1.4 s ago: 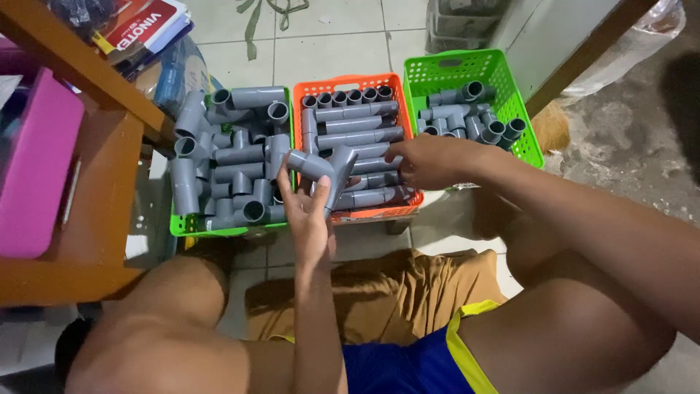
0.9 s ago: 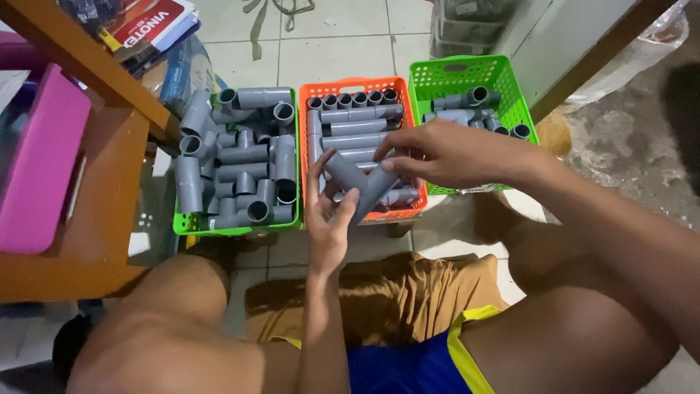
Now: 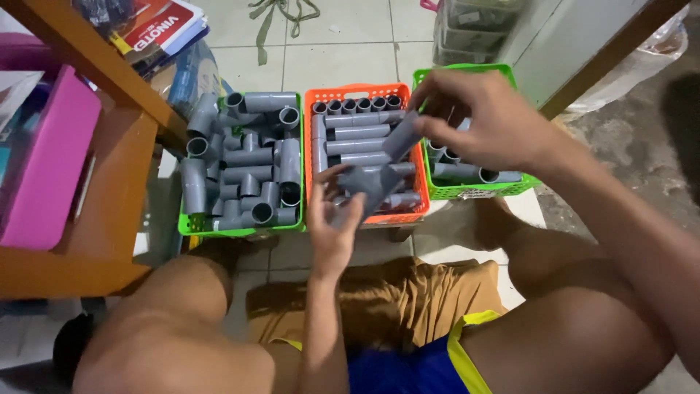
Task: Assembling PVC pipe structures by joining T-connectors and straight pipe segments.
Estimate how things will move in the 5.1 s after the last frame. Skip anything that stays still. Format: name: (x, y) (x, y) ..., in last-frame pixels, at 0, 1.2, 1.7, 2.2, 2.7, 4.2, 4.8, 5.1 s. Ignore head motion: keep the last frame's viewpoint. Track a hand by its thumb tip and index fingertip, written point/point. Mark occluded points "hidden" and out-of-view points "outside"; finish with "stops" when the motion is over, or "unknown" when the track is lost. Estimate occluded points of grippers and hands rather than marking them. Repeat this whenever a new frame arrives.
gray PVC T-connector: (371, 187) (368, 197) (359, 181) (362, 179) (364, 174) (407, 155) (388, 165) (370, 174)
short gray PVC pipe segment: (343, 216) (336, 213) (327, 204) (333, 203) (328, 193) (335, 187) (358, 198) (367, 202)
short gray PVC pipe segment: (402, 136) (399, 168) (408, 153) (407, 160) (415, 151) (440, 123) (419, 142) (412, 152)
left hand: (366, 199)/(350, 170) (319, 182)/(337, 203) (311, 181)/(322, 199) (323, 183)/(326, 211) (334, 194)/(324, 182) (327, 198)/(330, 172) (366, 210)/(354, 181) (373, 209)/(350, 175)
right hand: (414, 123)/(416, 116) (410, 170)/(407, 159) (413, 162)/(413, 145) (411, 170)/(412, 151) (419, 159)/(413, 140) (442, 87)/(435, 129) (412, 114)/(427, 151) (400, 125)/(409, 165)

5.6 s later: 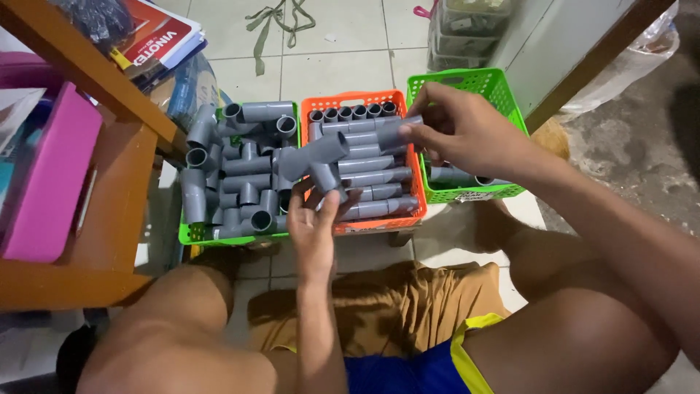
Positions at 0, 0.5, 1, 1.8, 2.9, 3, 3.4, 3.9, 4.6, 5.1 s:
gray PVC T-connector: (315, 159) (365, 180) (340, 174) (332, 153) (374, 155) (368, 159) (377, 172) (360, 159) (344, 152) (351, 151)
short gray PVC pipe segment: (331, 190) (355, 222) (341, 209) (332, 192) (318, 181) (327, 184) (345, 195) (341, 191) (340, 194) (348, 193)
short gray PVC pipe segment: (399, 134) (388, 136) (388, 140) (388, 153) (413, 122) (408, 128) (407, 140) (421, 106) (387, 151) (387, 147)
left hand: (330, 199)/(315, 183) (344, 219)/(370, 206) (325, 208)/(335, 184) (330, 192)/(329, 188) (321, 201)/(310, 185) (333, 201)/(318, 182) (351, 210)/(339, 191) (348, 201)/(337, 182) (358, 196)/(334, 190) (360, 200)/(337, 201)
right hand: (409, 134)/(409, 125) (399, 140)/(390, 122) (400, 142)/(386, 128) (397, 166)/(393, 148) (425, 124)/(417, 113) (413, 133)/(409, 119) (420, 141)/(408, 133) (431, 116)/(430, 91) (396, 172)/(395, 143) (390, 162)/(389, 135)

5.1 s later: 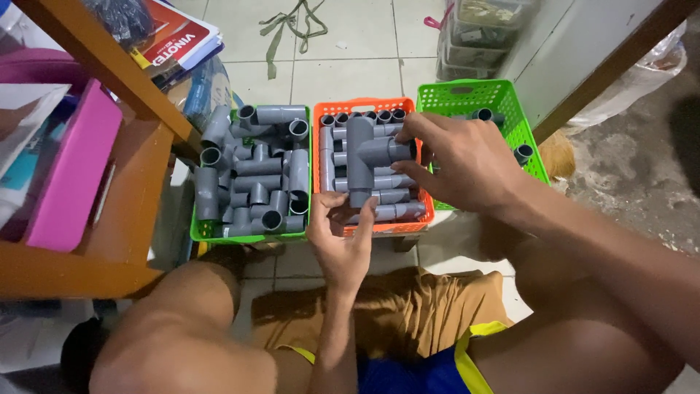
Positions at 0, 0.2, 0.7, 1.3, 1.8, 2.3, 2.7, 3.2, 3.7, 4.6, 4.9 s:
gray PVC T-connector: (364, 153) (374, 123) (367, 146) (367, 157) (321, 153) (373, 167) (381, 175) (377, 126) (355, 136) (358, 167) (401, 205)
short gray PVC pipe segment: (360, 195) (360, 189) (341, 185) (356, 201) (314, 193) (342, 195) (346, 199) (349, 185) (347, 188) (335, 192) (368, 206)
short gray PVC pipe segment: (400, 151) (409, 129) (407, 148) (412, 160) (411, 147) (412, 127) (413, 147) (427, 105) (408, 129) (423, 110) (413, 150)
left hand: (371, 201)/(349, 202) (369, 206)/(348, 206) (347, 196)/(329, 188) (367, 205)/(346, 199) (315, 192)/(306, 197) (344, 205)/(333, 191) (350, 203)/(344, 190) (349, 201)/(341, 184) (344, 200)/(339, 190) (333, 202)/(330, 190) (359, 208)/(367, 200)
right hand: (402, 166)/(402, 140) (410, 150)/(413, 120) (416, 140)/(409, 147) (409, 149)/(413, 164) (422, 162)/(423, 139) (434, 133)/(419, 106) (433, 152)/(410, 132) (444, 119)/(439, 89) (420, 137)/(428, 117) (444, 129)/(437, 97) (435, 150)/(409, 133)

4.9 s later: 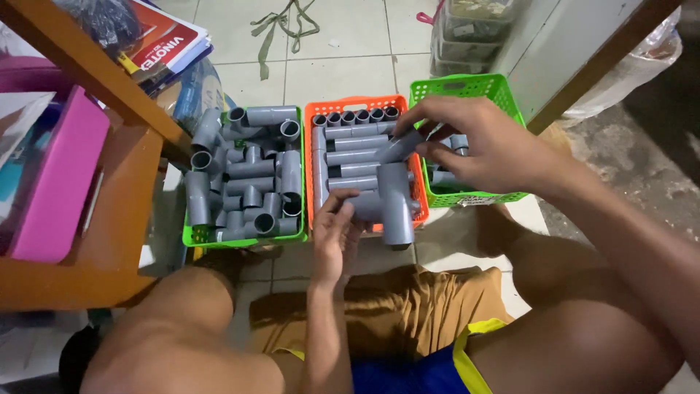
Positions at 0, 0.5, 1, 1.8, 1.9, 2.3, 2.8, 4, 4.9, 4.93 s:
gray PVC T-connector: (393, 204) (350, 201) (356, 201) (361, 170) (358, 170) (365, 158) (369, 154) (370, 154) (365, 169) (365, 169)
short gray PVC pipe segment: (359, 206) hidden hidden (316, 194) (318, 196) (322, 193) (328, 192) (329, 199) (323, 203) (323, 203)
short gray PVC pipe segment: (401, 148) (390, 162) (391, 167) (395, 142) (393, 143) (406, 132) (410, 129) (412, 129) (405, 140) (405, 141)
left hand: (350, 208)/(359, 199) (322, 204)/(344, 196) (332, 202)/(354, 213) (316, 204)/(307, 189) (319, 208)/(312, 190) (324, 204)/(312, 190) (332, 204)/(318, 189) (332, 206)/(322, 192) (327, 204)/(327, 191) (326, 204)/(327, 191)
right hand: (423, 147)/(396, 131) (409, 172)/(394, 154) (398, 186)/(392, 166) (412, 145)/(387, 119) (409, 145)/(385, 123) (415, 142)/(394, 115) (418, 141)/(396, 112) (423, 145)/(400, 111) (415, 151)/(391, 125) (415, 151)/(392, 124)

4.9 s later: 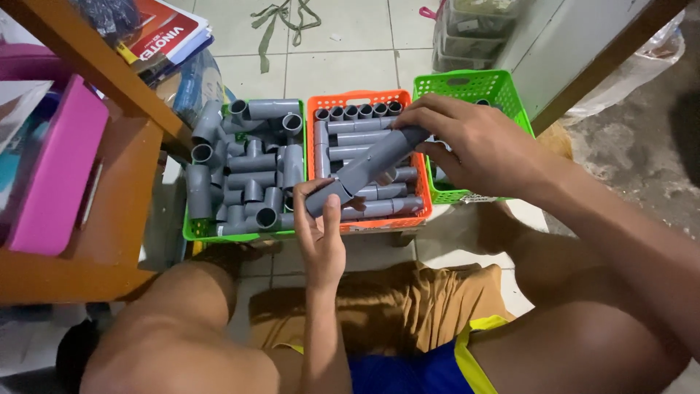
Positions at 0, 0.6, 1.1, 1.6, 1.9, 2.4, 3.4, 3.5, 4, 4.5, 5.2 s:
gray PVC T-connector: (370, 165) (366, 176) (318, 162) (332, 162) (337, 160) (347, 162) (363, 164) (366, 160) (365, 171) (334, 157) (384, 175)
short gray PVC pipe segment: (327, 199) (332, 198) (329, 202) (348, 202) (349, 204) (352, 208) (353, 199) (357, 200) (359, 206) (319, 191) (356, 199)
short gray PVC pipe segment: (411, 137) (403, 151) (395, 149) (389, 148) (392, 146) (400, 150) (407, 167) (411, 165) (409, 175) (418, 134) (412, 142)
left hand: (330, 199)/(331, 187) (332, 200)/(332, 182) (304, 196)/(334, 194) (324, 196)/(332, 174) (330, 196)/(339, 178) (332, 198)/(346, 182) (374, 203)/(361, 183) (378, 203)/(366, 183) (381, 203)/(364, 188) (340, 191)/(322, 177) (370, 209)/(356, 182)
right hand: (421, 148)/(398, 120) (408, 167)/(389, 137) (408, 159)/(399, 128) (402, 167)/(400, 138) (405, 163)/(404, 134) (408, 166)/(405, 136) (413, 156)/(408, 161) (414, 142)/(411, 152) (412, 169)/(400, 164) (434, 143)/(432, 118) (420, 151)/(405, 130)

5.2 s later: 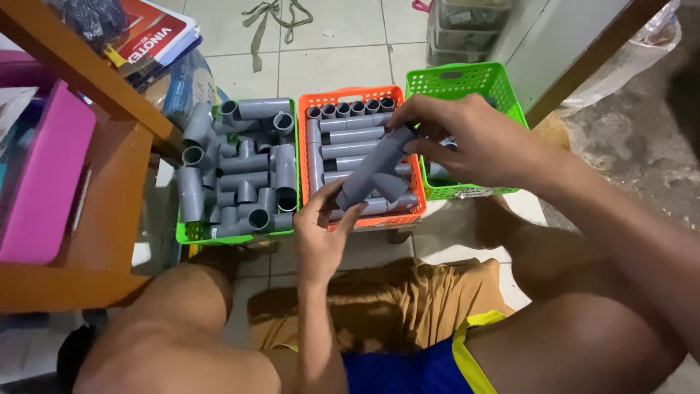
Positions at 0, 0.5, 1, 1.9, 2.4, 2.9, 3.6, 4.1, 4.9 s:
gray PVC T-connector: (375, 173) (383, 206) (358, 142) (360, 141) (352, 160) (363, 172) (304, 195) (318, 196) (349, 197)
short gray PVC pipe segment: (348, 198) (356, 205) (290, 200) (329, 191) (339, 197) (364, 210) hidden hidden hidden
short gray PVC pipe segment: (401, 139) (405, 191) (394, 158) (403, 151) (394, 161) (404, 145) (386, 159) (379, 199) (389, 196)
left hand: (362, 208)/(347, 181) (373, 219)/(350, 189) (288, 218)/(261, 200) (340, 203)/(311, 195) (349, 196)/(346, 202) (380, 218)/(367, 198) (355, 195)/(352, 195) (349, 201)/(332, 204) (378, 214)/(361, 219)
right hand: (410, 148)/(394, 127) (409, 203)/(390, 194) (398, 169)/(384, 158) (399, 164)/(389, 148) (399, 172)/(378, 149) (411, 161)/(394, 139) (402, 180)/(394, 155) (393, 213)/(384, 192) (394, 207)/(391, 190)

